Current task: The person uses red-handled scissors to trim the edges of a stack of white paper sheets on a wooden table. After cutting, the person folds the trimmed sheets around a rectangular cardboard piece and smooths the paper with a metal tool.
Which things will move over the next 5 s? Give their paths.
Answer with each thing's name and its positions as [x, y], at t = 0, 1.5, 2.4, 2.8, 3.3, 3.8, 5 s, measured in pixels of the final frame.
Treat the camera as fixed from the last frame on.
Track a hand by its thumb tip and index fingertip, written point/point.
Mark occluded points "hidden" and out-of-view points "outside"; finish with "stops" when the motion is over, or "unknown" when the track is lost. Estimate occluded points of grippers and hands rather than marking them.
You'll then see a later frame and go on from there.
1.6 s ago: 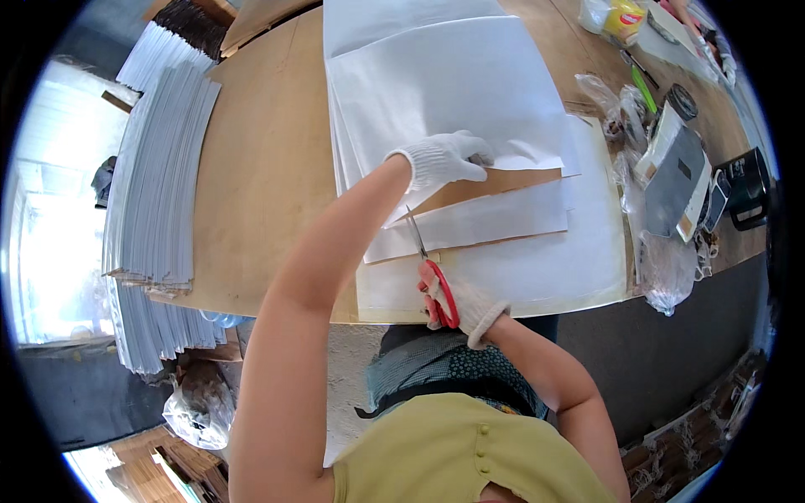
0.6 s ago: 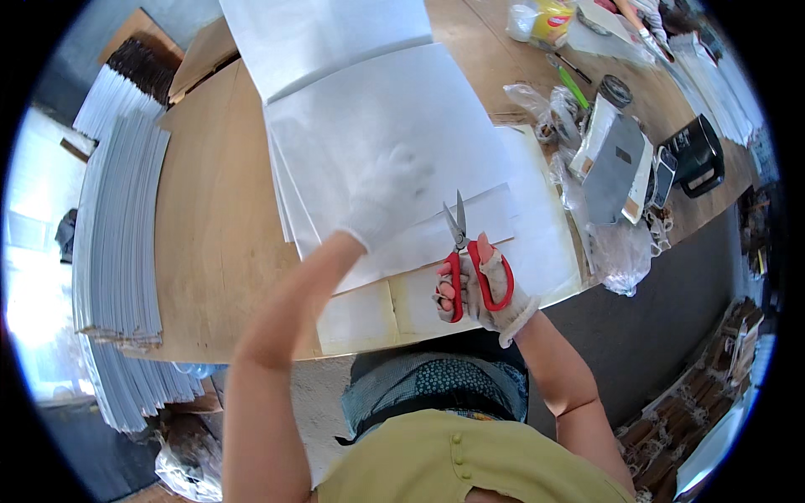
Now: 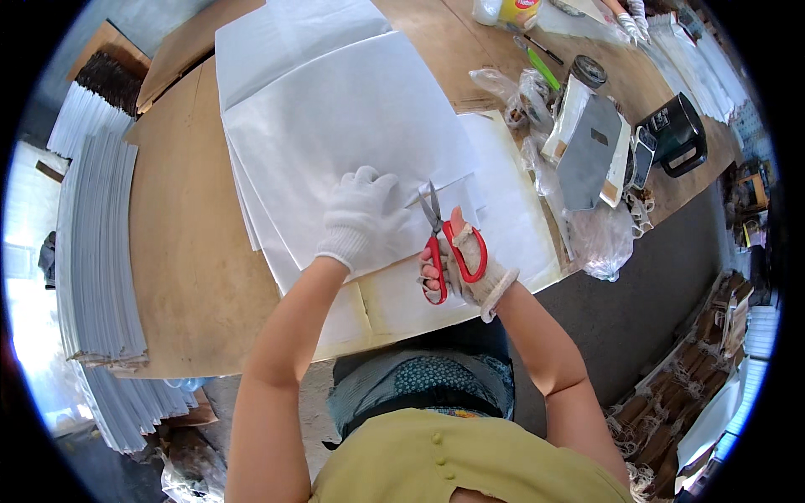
red-handled scissors: [447, 245] [383, 326] [541, 220] stops
white paper bag with brown lining: [296, 38] [340, 102] [342, 120] [323, 109] [327, 97] stops
stack of white paper bags: [346, 151] [346, 151] [342, 129] [328, 119] [333, 107] [331, 105] [329, 102]
left hand: [399, 213]/[390, 178] [286, 57]/[287, 46] [374, 283]/[372, 243] [306, 254]/[247, 226] [300, 225]/[244, 187] [301, 218]/[254, 186] [304, 222]/[250, 183]
right hand: [459, 204]/[424, 255] [384, 332]/[384, 327] [466, 262]/[490, 209] [423, 233]/[446, 158] [407, 87]/[423, 98] [403, 87]/[445, 98] [393, 73]/[414, 86]

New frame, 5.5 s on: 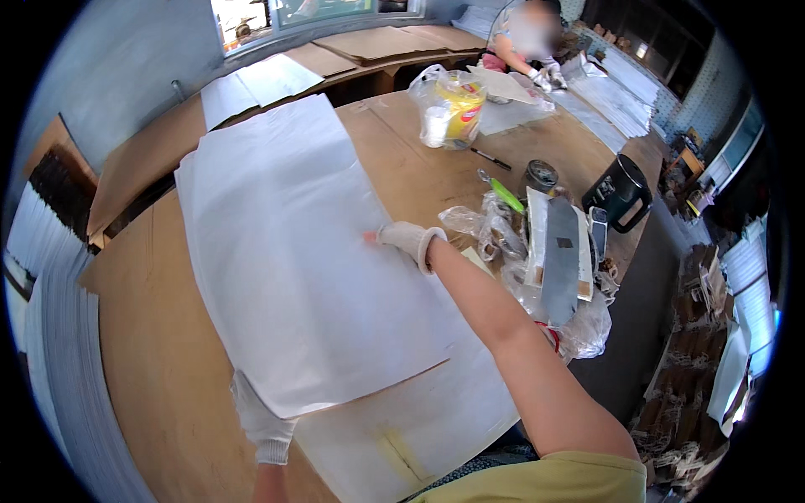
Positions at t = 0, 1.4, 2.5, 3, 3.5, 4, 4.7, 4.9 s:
white paper bag with brown lining: [308, 251] [332, 209] [367, 327] [380, 366] [397, 383] [390, 403] [362, 351] [365, 351]
stack of white paper bags: [306, 255] [323, 218] [358, 324] [389, 376] [392, 409] stops
left hand: [301, 396]/[242, 366] [308, 324]/[262, 297] [263, 427]/[264, 404] [332, 463]/[305, 442] [355, 483]/[343, 468] [349, 495]/[344, 483] [331, 456]/[332, 463] [329, 450]/[331, 461]
right hand: [365, 239]/[381, 243] [355, 315]/[340, 269] [426, 472]/[411, 466] [481, 364]/[478, 339] [527, 416]/[520, 399] [523, 417]/[514, 404] [490, 351]/[490, 347] [478, 350]/[482, 342]

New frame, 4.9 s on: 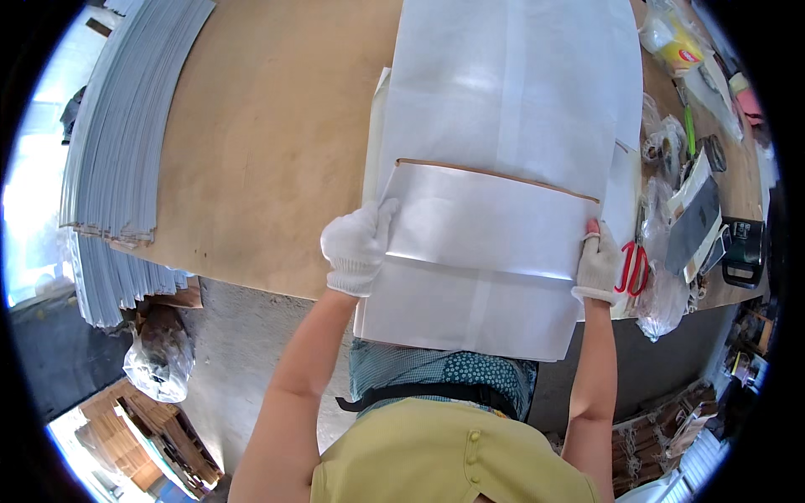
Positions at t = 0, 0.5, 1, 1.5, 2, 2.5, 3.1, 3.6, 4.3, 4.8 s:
white paper bag with brown lining: [503, 132] [494, 138] [511, 155] [541, 122] [599, 154] [624, 172] [577, 188] [566, 183] [532, 196] [538, 183]
left hand: [389, 208]/[380, 222] [454, 230]/[450, 199] [452, 230]/[445, 198] [454, 254]/[463, 199] [489, 253]/[523, 209] [495, 258]/[524, 225] [529, 287]/[527, 274] [515, 283]/[521, 259] [528, 218]/[506, 209] [445, 207]/[444, 180]
right hand: [593, 224]/[593, 225] [595, 211]/[598, 225] [542, 214]/[564, 184] [586, 224]/[609, 199] [602, 244]/[606, 235] [601, 263]/[606, 254] [599, 264]/[596, 252] [562, 298]/[571, 271] [502, 328]/[505, 295] [507, 254]/[537, 206]

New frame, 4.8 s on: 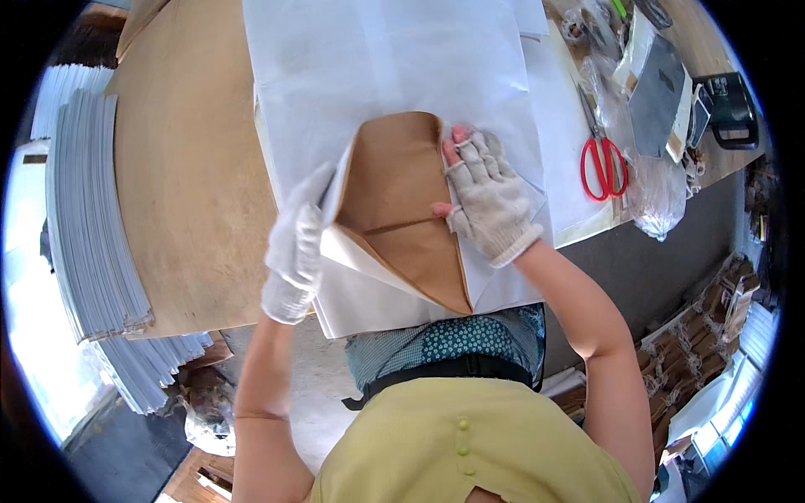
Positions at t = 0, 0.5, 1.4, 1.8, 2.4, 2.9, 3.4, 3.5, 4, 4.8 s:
flat metal template plate: [657, 94] [657, 94] [657, 94] [657, 94] [657, 94] [511, 88] [425, 221] stops
white paper bag with brown lining: [396, 126] [374, 127] [389, 159] [385, 146] [389, 155] [389, 155] [389, 155] [389, 155] [389, 155] [406, 143]
left hand: [315, 198]/[328, 165] [272, 183]/[320, 165] [371, 212]/[344, 169] [412, 181]/[379, 132] [391, 220]/[360, 170] [362, 258]/[337, 219] [337, 266]/[333, 255] [336, 267]/[331, 258] [376, 275]/[375, 265] [381, 224]/[354, 180]
right hand: [445, 205]/[454, 142] [403, 191]/[385, 164] [453, 302]/[430, 287] [455, 286]/[435, 260] [575, 121]/[561, 107] [619, 191]/[605, 181] [562, 189]/[555, 173] [556, 190]/[551, 173] [525, 164]/[523, 154] [508, 212]/[497, 162]

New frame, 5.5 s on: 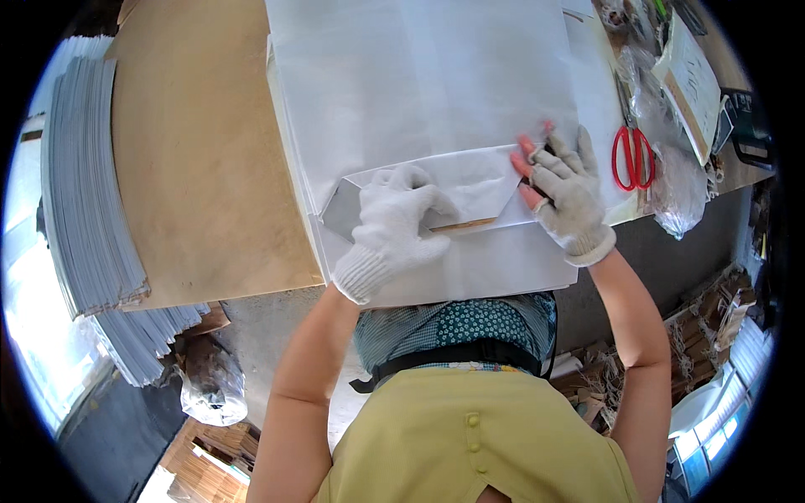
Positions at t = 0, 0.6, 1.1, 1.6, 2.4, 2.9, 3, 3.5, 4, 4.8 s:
flat metal template plate: [434, 191] [434, 191] [434, 182] [473, 23] [453, 24] stops
white paper bag with brown lining: [428, 107] [433, 98] [413, 26] [237, 109] [175, 171] stops
white paper bag with brown lining: hidden hidden hidden [450, 130] [437, 99] [444, 53] [438, 55] [439, 70] [418, 73] [398, 98]
left hand: [431, 222]/[440, 208] [414, 181]/[407, 145] [312, 234]/[320, 216] [177, 222]/[176, 221] [314, 242]/[328, 227] [318, 185]/[317, 207] [317, 175]/[318, 204] [383, 168]/[372, 142] [366, 144]/[355, 132] [454, 317]/[438, 317]
right hand: [526, 190]/[512, 155] [452, 171]/[441, 138] [553, 191]/[553, 150] [600, 82]/[600, 67] [586, 243]/[575, 213] [603, 148]/[597, 130] [586, 133]/[583, 123] [562, 112]/[569, 109] [487, 127]/[488, 85] [543, 185]/[545, 174]

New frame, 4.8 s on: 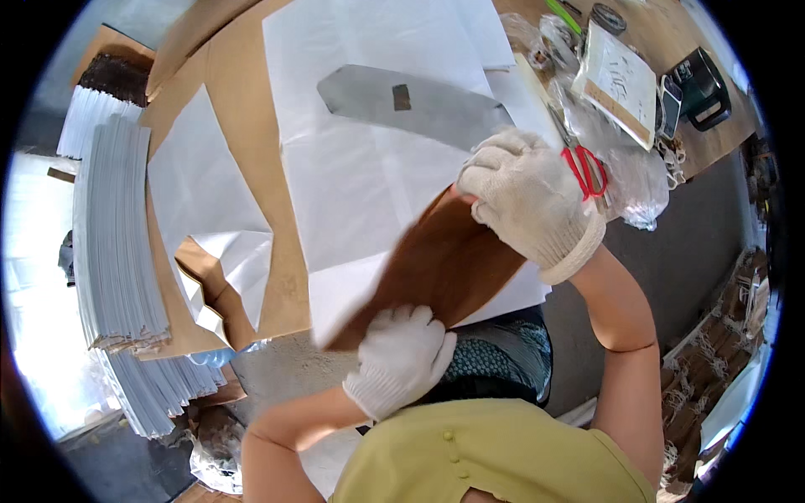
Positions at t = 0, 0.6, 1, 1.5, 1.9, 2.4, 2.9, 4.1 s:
flat metal template plate: [409, 103] [409, 103] [409, 103] [409, 103] [409, 103] [409, 103] [409, 103] [427, 242]
white paper bag with brown lining: [384, 170] [400, 169] [406, 187] [407, 197] [399, 194] [405, 198] [406, 199] [393, 170]
left hand: [436, 335]/[422, 336] [477, 239]/[476, 220] [448, 179]/[437, 187] [430, 181]/[418, 176] [331, 235]/[345, 209] [336, 231]/[346, 204] [373, 234]/[347, 200] [357, 290]/[346, 265]
right hand: [477, 201]/[476, 192] [521, 232]/[514, 206] [492, 254]/[494, 213] [469, 264]/[462, 219] [433, 209]/[429, 161] [366, 246]/[366, 226] [451, 327]/[426, 315] [539, 203]/[538, 190]

